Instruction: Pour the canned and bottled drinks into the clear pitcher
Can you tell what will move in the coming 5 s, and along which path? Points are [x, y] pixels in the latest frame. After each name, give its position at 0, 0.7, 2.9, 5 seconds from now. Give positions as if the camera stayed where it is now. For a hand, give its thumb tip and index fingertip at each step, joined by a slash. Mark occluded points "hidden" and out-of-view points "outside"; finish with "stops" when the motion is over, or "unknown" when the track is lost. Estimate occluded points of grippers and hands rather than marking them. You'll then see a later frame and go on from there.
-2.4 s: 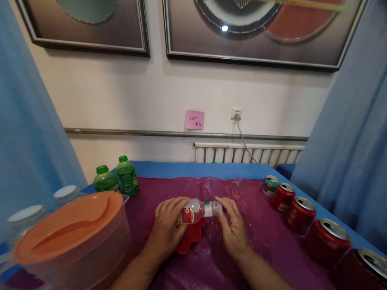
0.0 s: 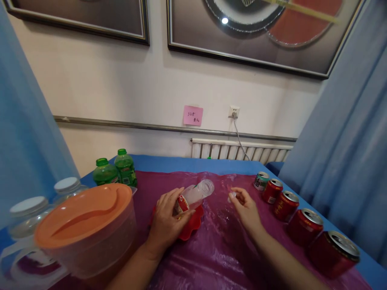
clear pitcher with orange lid: [92, 235] [92, 235] hidden [112, 176]
left hand: [190, 208]/[184, 190] [196, 212]/[184, 189] unknown
right hand: [229, 194]/[231, 192] [207, 234]/[212, 205] [187, 209]/[195, 185] [183, 214]/[192, 188]

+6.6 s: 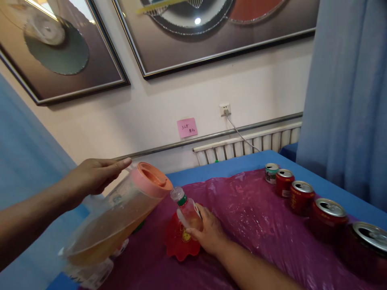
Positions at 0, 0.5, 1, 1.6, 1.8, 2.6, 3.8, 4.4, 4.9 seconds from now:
left hand: [134, 161]/[127, 173] [133, 161]/[109, 178] [135, 161]/[113, 178] [137, 162]/[110, 177] [138, 162]/[109, 177] [137, 160]/[118, 177] [139, 159]/[118, 176] [138, 161]/[113, 175] [137, 162]/[110, 176]

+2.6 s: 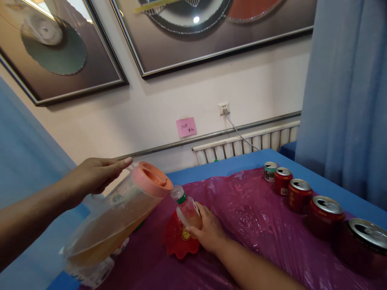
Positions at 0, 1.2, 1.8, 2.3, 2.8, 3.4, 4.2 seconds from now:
left hand: [136, 160]/[117, 176] [137, 159]/[118, 175] [137, 161]/[112, 175] [136, 162]/[109, 176] [139, 162]/[117, 177] [140, 162]/[114, 176] [137, 163]/[112, 175]

